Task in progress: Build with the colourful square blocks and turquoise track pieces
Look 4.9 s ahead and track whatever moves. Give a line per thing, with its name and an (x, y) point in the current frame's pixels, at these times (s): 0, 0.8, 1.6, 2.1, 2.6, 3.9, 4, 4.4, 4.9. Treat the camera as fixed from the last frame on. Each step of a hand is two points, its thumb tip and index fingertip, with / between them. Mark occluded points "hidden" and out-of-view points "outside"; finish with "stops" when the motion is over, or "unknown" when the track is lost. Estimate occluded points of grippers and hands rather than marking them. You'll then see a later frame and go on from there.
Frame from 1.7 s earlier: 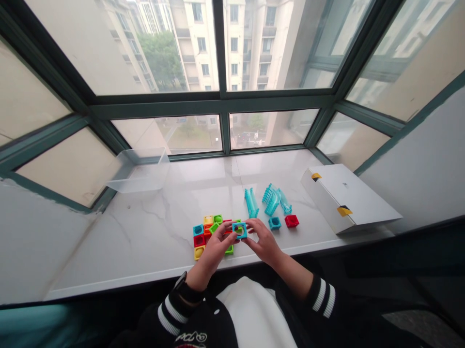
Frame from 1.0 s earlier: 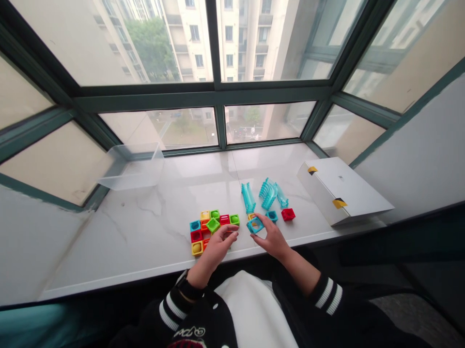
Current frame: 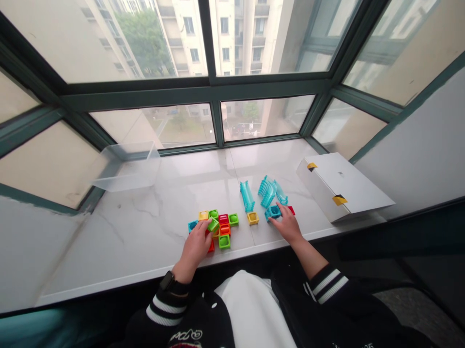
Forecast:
green square block: (213, 225) (213, 225) (213, 225) (212, 225) (210, 224) (227, 231) (230, 231) (233, 232) (247, 227)
left hand: (209, 232)/(213, 221) (210, 232)/(213, 220) (210, 233)/(213, 221) (210, 233)/(211, 220) (209, 232)/(207, 218) (223, 233)/(224, 230) (224, 233)/(226, 227) (232, 238)/(230, 226) (230, 233)/(227, 222)
right hand: (271, 216)/(275, 202) (269, 217)/(273, 204) (269, 217)/(273, 204) (269, 217)/(274, 202) (269, 218)/(275, 202) (237, 232)/(232, 229) (239, 230)/(235, 230) (239, 231)/(235, 228) (250, 233)/(247, 220)

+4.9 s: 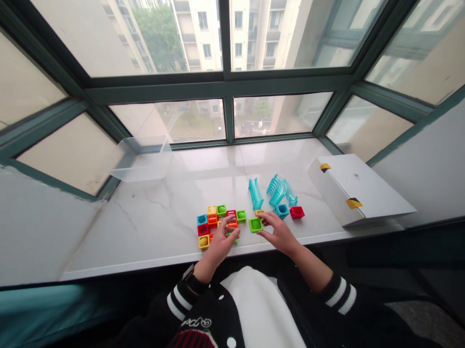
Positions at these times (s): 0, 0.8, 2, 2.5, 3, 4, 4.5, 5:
green square block: (256, 224) (263, 233) stops
orange square block: (218, 241) (218, 241) (218, 241) (218, 241) (218, 241) (213, 239) (215, 237) (234, 226)
yellow square block: (203, 242) (203, 242) (203, 242) (203, 242) (203, 242) (204, 242) (204, 241) (214, 237)
left hand: (238, 229)/(235, 217) (223, 226)/(220, 218) (220, 227)/(218, 219) (218, 227)/(216, 220) (213, 230)/(213, 221) (209, 245)/(213, 234) (209, 245)/(213, 237) (219, 242)/(218, 229)
right hand: (258, 230)/(256, 217) (267, 238)/(263, 227) (260, 228)/(258, 218) (257, 227)/(255, 218) (255, 226)/(250, 221) (214, 245)/(213, 233) (215, 245)/(214, 235) (236, 233)/(237, 222)

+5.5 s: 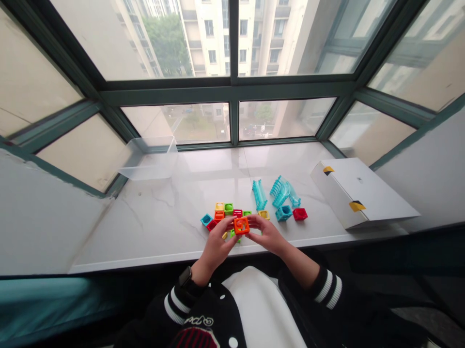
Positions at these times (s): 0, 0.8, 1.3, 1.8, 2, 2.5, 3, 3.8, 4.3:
orange square block: (241, 225) (246, 224) (287, 219) (292, 228) (290, 229) stops
left hand: (240, 233)/(238, 217) (247, 234)/(244, 219) (239, 232)/(241, 225) (239, 232)/(241, 227) (238, 232)/(240, 226) (237, 232)/(239, 226) (233, 230)/(235, 224) (203, 230)/(208, 217) (206, 229)/(209, 223)
right hand: (245, 234)/(245, 219) (246, 235)/(247, 213) (286, 230)/(291, 211) (290, 234)/(293, 221) (288, 233)/(291, 221) (286, 235)/(288, 223) (287, 235)/(290, 221) (248, 237)/(242, 226) (220, 238)/(214, 228)

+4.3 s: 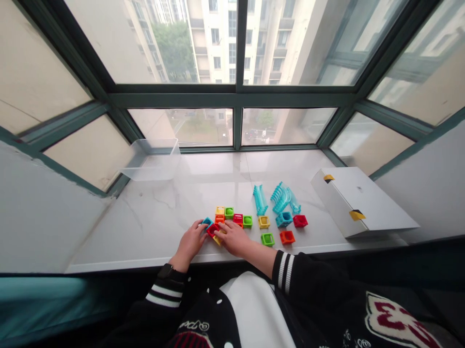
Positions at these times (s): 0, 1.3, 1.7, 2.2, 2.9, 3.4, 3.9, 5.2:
blue square block: (207, 223) (201, 219) (224, 218) (245, 224) (267, 222) (294, 215) (290, 213) (290, 213)
left hand: (206, 233)/(209, 227) (202, 223)/(201, 223) (218, 219)/(225, 220) (237, 223)/(241, 222) (264, 224)/(263, 220) (280, 223)/(277, 211) (282, 228)/(281, 210) (220, 221)/(220, 210)
right hand: (219, 242)/(214, 233) (221, 243)/(213, 230) (236, 230)/(235, 209) (249, 231)/(244, 215) (264, 229)/(267, 209) (289, 220)/(296, 206) (284, 219)/(290, 205) (294, 220)/(304, 206)

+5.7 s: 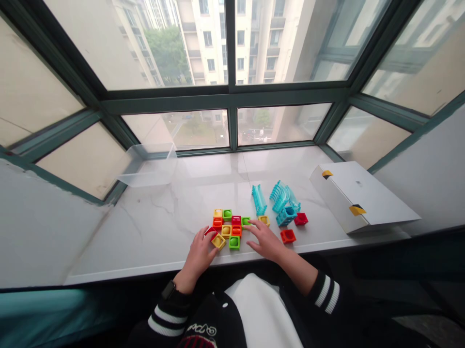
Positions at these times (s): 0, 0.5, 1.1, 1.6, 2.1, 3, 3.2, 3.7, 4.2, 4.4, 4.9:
yellow square block: (218, 241) (218, 241) (221, 242) (220, 239) (218, 229) (243, 232) (244, 232) (263, 223) (265, 217) stops
left hand: (214, 246)/(216, 233) (218, 247)/(222, 236) (219, 245)/(223, 235) (216, 237)/(221, 232) (214, 228)/(215, 221) (240, 238)/(237, 226) (241, 237)/(237, 226) (258, 231)/(254, 219) (262, 228)/(260, 215) stops
right hand: (249, 240)/(243, 227) (238, 252)/(231, 234) (237, 255)/(231, 235) (236, 256)/(229, 235) (234, 251)/(229, 225) (251, 239)/(245, 225) (250, 240)/(244, 224) (267, 227)/(260, 217) (275, 219)/(269, 211) (271, 221)/(267, 215) (269, 218)/(267, 216)

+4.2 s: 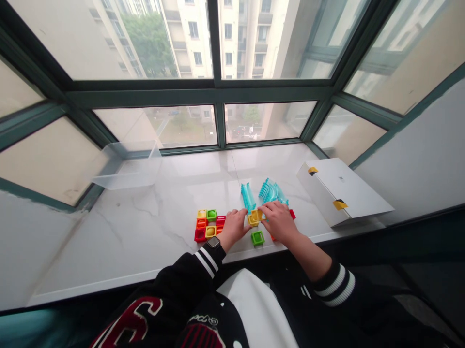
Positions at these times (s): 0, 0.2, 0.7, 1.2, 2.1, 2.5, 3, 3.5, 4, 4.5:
left hand: (252, 227)/(249, 214) (254, 226)/(249, 215) (252, 225)/(249, 214) (252, 224)/(250, 215) (252, 223)/(249, 217) (252, 223)/(249, 217) (252, 223)/(249, 217) (253, 222)/(249, 216) (253, 223)/(250, 216) (209, 224)/(209, 218)

